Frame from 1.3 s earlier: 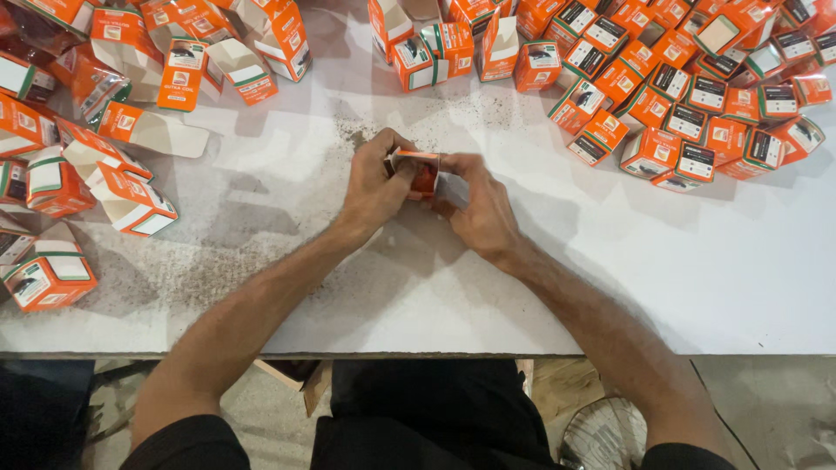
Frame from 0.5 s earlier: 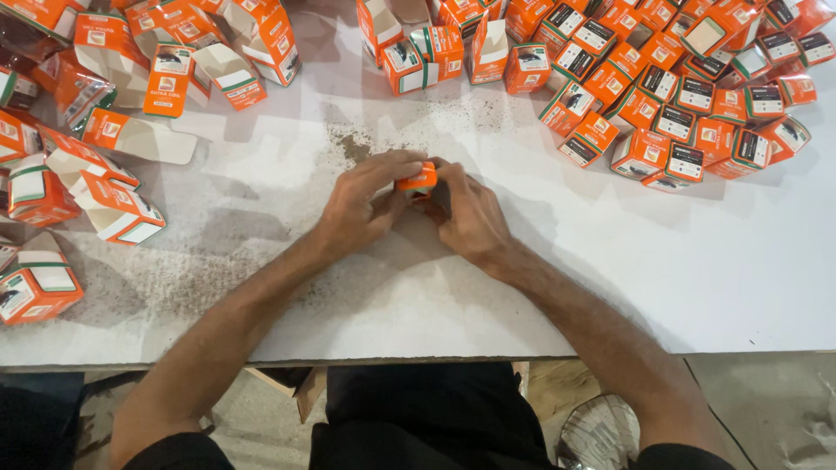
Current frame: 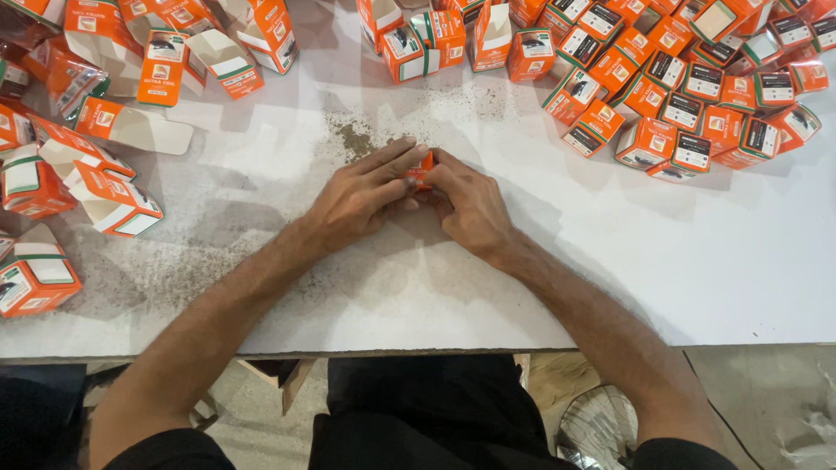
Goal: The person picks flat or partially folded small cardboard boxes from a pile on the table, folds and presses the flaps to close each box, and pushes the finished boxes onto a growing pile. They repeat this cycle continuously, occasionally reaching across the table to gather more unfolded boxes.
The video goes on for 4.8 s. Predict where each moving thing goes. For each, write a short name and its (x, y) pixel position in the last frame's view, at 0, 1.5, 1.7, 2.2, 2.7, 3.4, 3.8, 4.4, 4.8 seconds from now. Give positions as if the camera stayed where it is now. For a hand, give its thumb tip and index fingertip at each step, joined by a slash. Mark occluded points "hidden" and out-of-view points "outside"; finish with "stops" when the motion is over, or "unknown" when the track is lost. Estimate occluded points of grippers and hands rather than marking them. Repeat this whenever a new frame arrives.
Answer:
small orange cardboard box: (419, 171) (542, 74) stops
small orange cardboard box: (379, 18) (425, 165) (422, 169) (422, 182) (422, 172) (412, 177) (416, 176) (415, 164) (527, 106)
small orange cardboard box: (405, 54) (405, 54) (405, 54) (405, 54) (405, 54) (405, 54) (405, 54) (405, 54) (436, 74)
orange plastic packet: hidden hidden (364, 63) (413, 155) (425, 171) hidden hidden hidden hidden
right hand: (432, 202)/(426, 179) (419, 195)/(427, 148) (421, 200)/(427, 151) (426, 201)/(424, 154) (423, 203)/(426, 152) (423, 202)/(419, 164) (434, 201)/(443, 159) (443, 186)/(436, 166) (458, 137)/(438, 131)

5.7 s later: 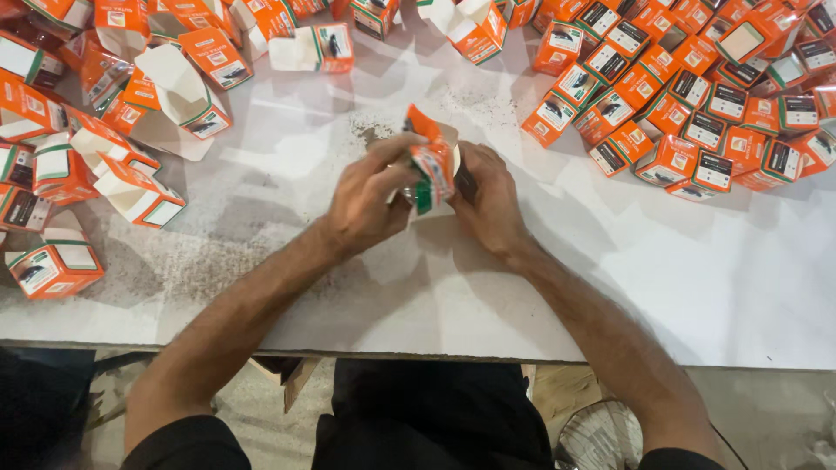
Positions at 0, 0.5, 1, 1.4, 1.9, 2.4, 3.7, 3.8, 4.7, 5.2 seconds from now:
small orange cardboard box: (441, 176) (444, 161) (429, 162) (430, 158) (432, 169) (434, 173) (520, 117) stops
small orange cardboard box: (470, 29) (470, 29) (470, 29) (470, 29) (470, 29) (470, 29) (462, 154) (459, 155) (447, 164) (432, 160)
orange plastic packet: hidden hidden hidden hidden hidden hidden outside (373, 11) (441, 160) (431, 154)
left hand: (410, 171)/(413, 162) (431, 167)/(432, 154) (424, 159)/(409, 132) (407, 155)/(425, 145) (423, 189)/(441, 158) (418, 195)/(424, 184) (369, 3)/outside unknown
right hand: (442, 191)/(446, 146) (447, 196)/(447, 150) (446, 195)/(450, 142) (447, 195)/(437, 153) (447, 195)/(459, 155) (445, 209)/(437, 143) (452, 174)/(467, 129) (447, 180)/(457, 137) (438, 190)/(451, 149) (444, 189)/(443, 144)

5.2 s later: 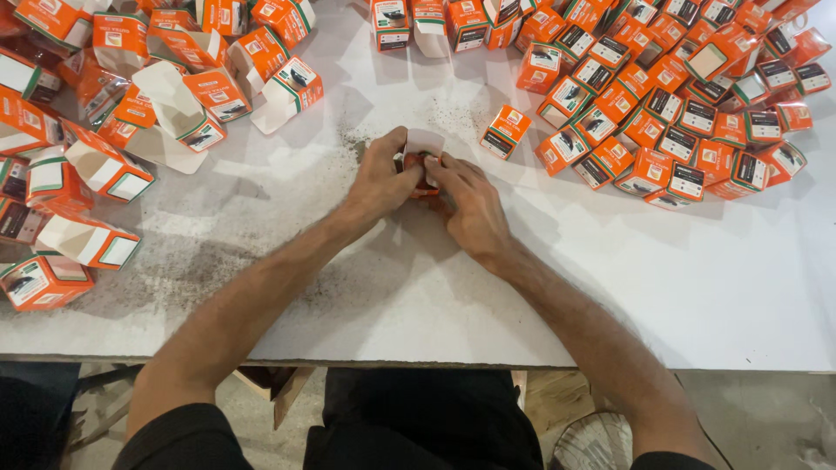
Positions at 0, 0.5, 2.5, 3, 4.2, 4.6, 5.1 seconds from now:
small orange cardboard box: (422, 172) (423, 172) (529, 120) stops
small orange cardboard box: hidden hidden (434, 165) (439, 185) (422, 177) stops
right hand: (434, 200)/(432, 157) (432, 200)/(436, 170) (432, 192)/(448, 146) (434, 199)/(432, 171) (424, 210)/(432, 163) (439, 204)/(426, 159) (434, 206)/(427, 167)

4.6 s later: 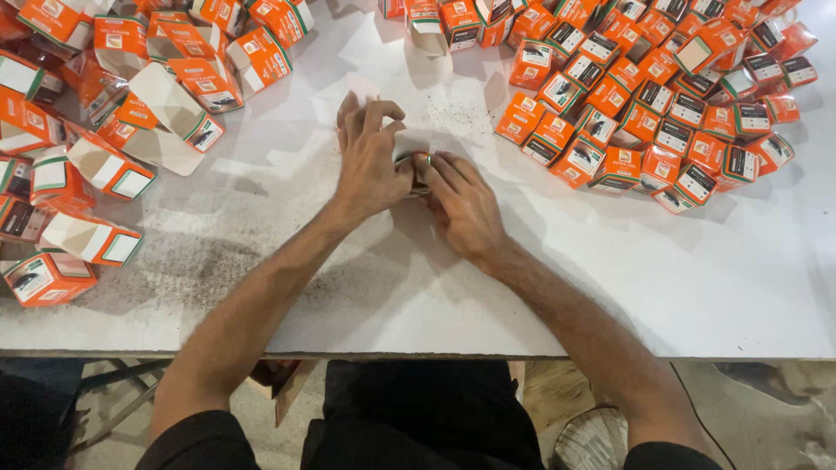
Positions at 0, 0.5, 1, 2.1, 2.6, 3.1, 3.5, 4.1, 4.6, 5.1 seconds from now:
small orange cardboard box: (417, 172) (415, 177) (416, 175) (488, 79) stops
small orange cardboard box: (387, 112) (387, 112) (387, 112) (427, 142) (433, 151) (440, 165) (449, 177) (428, 170) stops
orange plastic packet: hidden hidden hidden hidden hidden (330, 16) (438, 169) (427, 174) hidden hidden
left hand: (410, 166)/(406, 137) (404, 164)/(410, 140) (404, 192)/(410, 173) unknown
right hand: (434, 200)/(421, 155) (429, 202)/(422, 163) (427, 203)/(436, 170) (423, 189)/(446, 139) (426, 197)/(437, 153) (427, 209)/(434, 163) (429, 204)/(435, 167) (434, 207)/(443, 156) (434, 204)/(436, 170) (434, 201)/(447, 165)

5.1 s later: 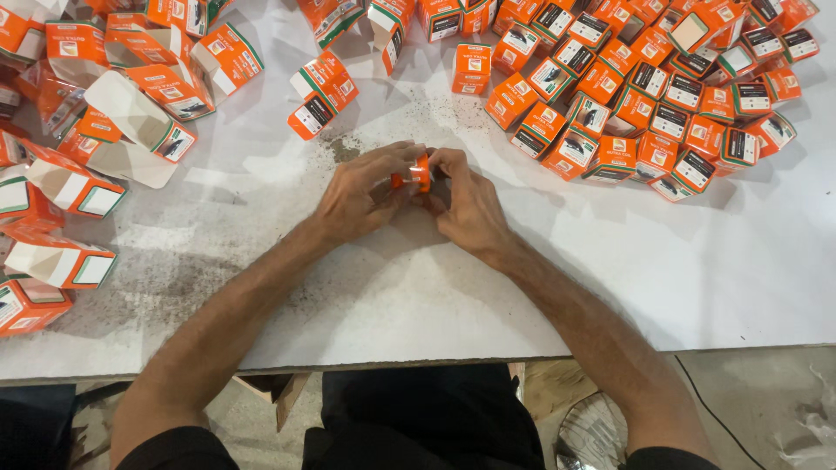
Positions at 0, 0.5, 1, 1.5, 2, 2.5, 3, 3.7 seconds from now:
small orange cardboard box: (323, 91) (323, 91) (403, 130) (417, 149) (421, 175) (409, 168) (403, 165) (404, 172)
orange plastic packet: (330, 18) (330, 18) (330, 18) (337, 21) (409, 167) (404, 164) (399, 169) hidden
left hand: (411, 189)/(413, 170) (399, 203)/(408, 179) (415, 127)/(407, 118) (342, 40)/(333, 13) (404, 194)/(402, 165) (405, 162)/(388, 137) (385, 158)/(394, 153) (404, 186)/(407, 169)
right hand: (422, 200)/(433, 161) (431, 191)/(428, 172) (424, 168)/(423, 114) (412, 187)/(426, 143) (420, 194)/(419, 153) (418, 196)/(424, 145) (418, 199)/(411, 156) (420, 197)/(432, 158)

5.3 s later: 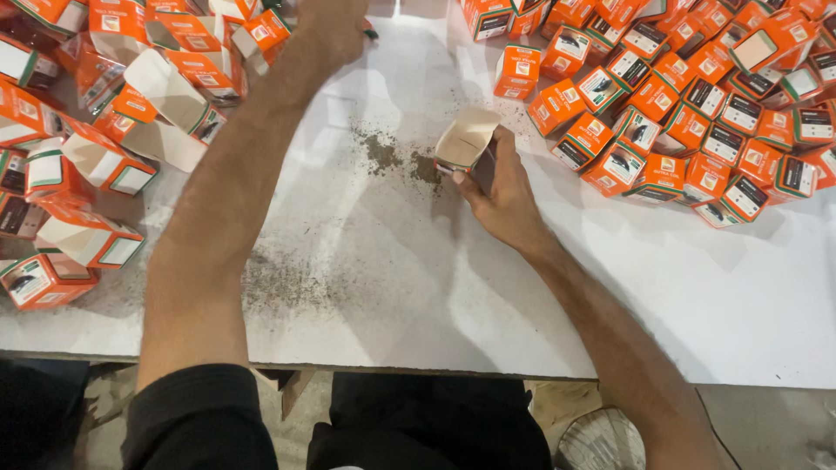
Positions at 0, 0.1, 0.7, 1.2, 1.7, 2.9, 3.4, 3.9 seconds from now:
small orange cardboard box: (464, 144) (465, 147) (460, 170) (444, 154) (448, 157) (587, 48) hidden hidden
small orange cardboard box: hidden hidden hidden hidden hidden hidden (462, 138) (451, 154)
orange plastic packet: hidden (382, 41) (455, 156) (441, 155) hidden hidden hidden hidden
right hand: (459, 175)/(482, 129) (465, 173)/(482, 132) (462, 191)/(468, 136) (454, 189)/(475, 128) (453, 190)/(455, 140) (506, 115)/(559, 64) (441, 191)/(473, 120) (448, 187)/(461, 146)

